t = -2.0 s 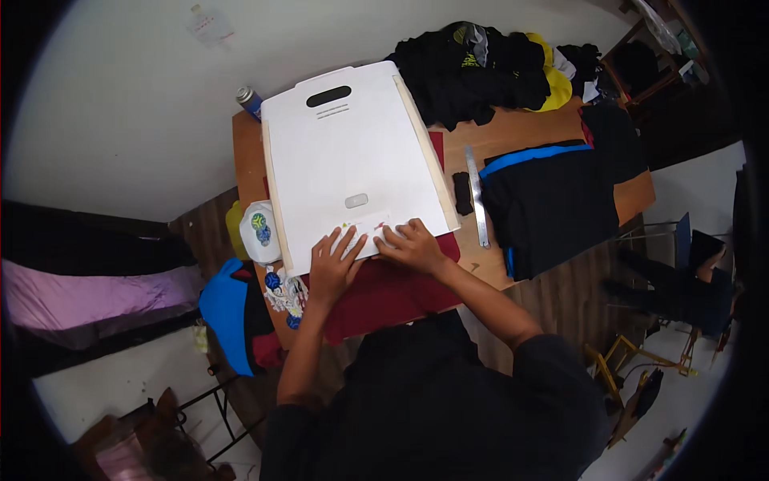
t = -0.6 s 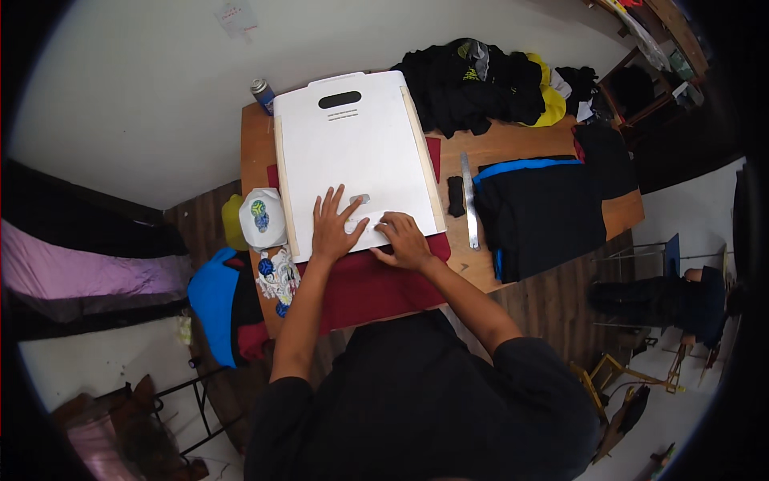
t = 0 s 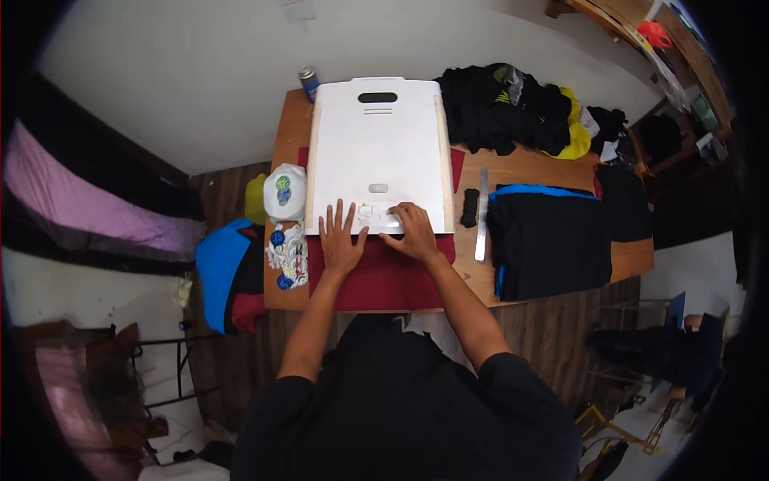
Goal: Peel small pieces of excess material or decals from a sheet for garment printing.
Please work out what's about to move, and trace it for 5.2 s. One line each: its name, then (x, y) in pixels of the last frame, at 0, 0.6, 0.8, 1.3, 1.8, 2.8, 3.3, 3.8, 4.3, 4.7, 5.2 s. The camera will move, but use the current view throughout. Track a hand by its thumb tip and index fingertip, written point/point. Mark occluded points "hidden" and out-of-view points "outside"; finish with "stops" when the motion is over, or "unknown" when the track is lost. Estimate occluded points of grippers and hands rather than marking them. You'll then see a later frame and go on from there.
white paper tray with patches: (285, 192) (285, 192) (285, 192) (285, 192) (275, 191) (362, 184) stops
small black thread snips: hidden hidden hidden hidden hidden (294, 265) (294, 265) (291, 259) (293, 267) (335, 279) (345, 294)
left hand: (359, 226)/(346, 201) (358, 258)/(348, 224) (352, 259)/(343, 236) (274, 213)/(271, 218) (274, 218)/(263, 212) (346, 233)/(328, 223) (300, 282)/(294, 275) (306, 263)/(296, 248) (302, 277)/(293, 263) (305, 286)/(303, 272) (282, 245)/(276, 231)
right hand: (381, 231)/(389, 208) (382, 233)/(390, 211) (384, 235)/(392, 212) (384, 239)/(397, 213) (382, 237)/(397, 212) (390, 230)/(400, 210) (396, 227)/(407, 206) (381, 274)/(392, 264) (308, 280)/(311, 274) (340, 283)/(334, 289) (346, 291)/(352, 303)

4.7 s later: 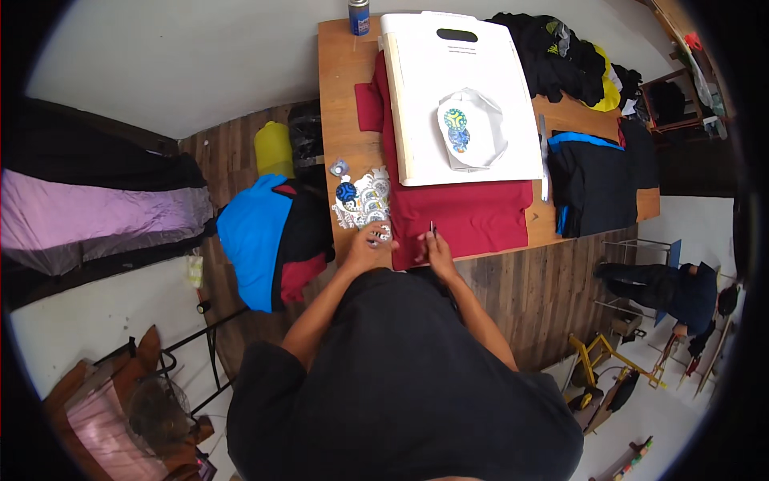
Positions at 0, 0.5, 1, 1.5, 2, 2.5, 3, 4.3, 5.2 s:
small black thread snips: (431, 231) (442, 245) stops
round dark blue patch: (346, 191) (346, 191) (356, 199) (360, 203) stops
left hand: (388, 241)/(380, 225) (343, 198)/(334, 182) (353, 206)/(344, 193) (344, 200)/(334, 187) (340, 192)/(328, 184) (330, 188)/(318, 184) (322, 190)/(321, 189) (332, 197)/(320, 190) (329, 196)/(319, 189)
right hand: (422, 231)/(414, 239) (429, 239)/(435, 251) stops

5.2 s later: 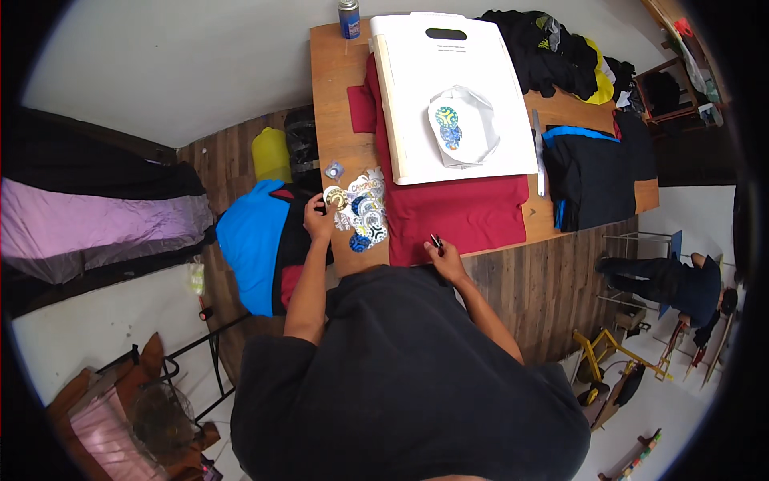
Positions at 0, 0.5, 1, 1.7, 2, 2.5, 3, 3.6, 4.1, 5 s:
white paper tray with patches: (463, 126) (463, 126) (463, 126) (463, 126) (463, 126) (463, 126) (458, 126) (465, 148) (471, 150) (479, 146)
small black thread snips: (436, 243) (435, 245) (396, 207) (378, 214) (398, 226) (466, 202) (503, 145) (510, 159) (513, 165) (500, 176)
round gold lettered patch: (334, 196) (331, 197) (346, 198) (322, 213) (328, 217) (358, 200) (430, 188) (455, 176) (465, 171) (469, 178)
left hand: (327, 199)/(317, 191) (324, 198)/(317, 194) (338, 199)/(342, 204) (315, 215)/(321, 215) (321, 218)/(327, 219) (352, 204)/(354, 202) (423, 191)/(422, 188) (451, 181)/(449, 177) (462, 176)/(458, 173) (464, 180)/(462, 177)
right hand: (423, 241)/(430, 251) (422, 244)/(429, 253) (379, 208)/(381, 211) (377, 216)/(375, 204) (390, 229)/(392, 219) (454, 199)/(453, 201) (479, 148)/(491, 151) (491, 166)/(501, 166) (500, 167)/(498, 164) (479, 179)/(479, 178)

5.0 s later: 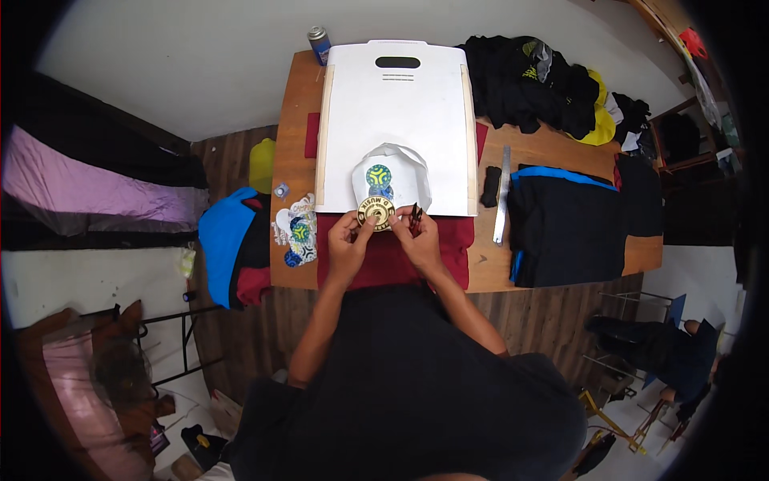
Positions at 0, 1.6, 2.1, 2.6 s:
small black thread snips: (416, 215) hidden (402, 210) (400, 210)

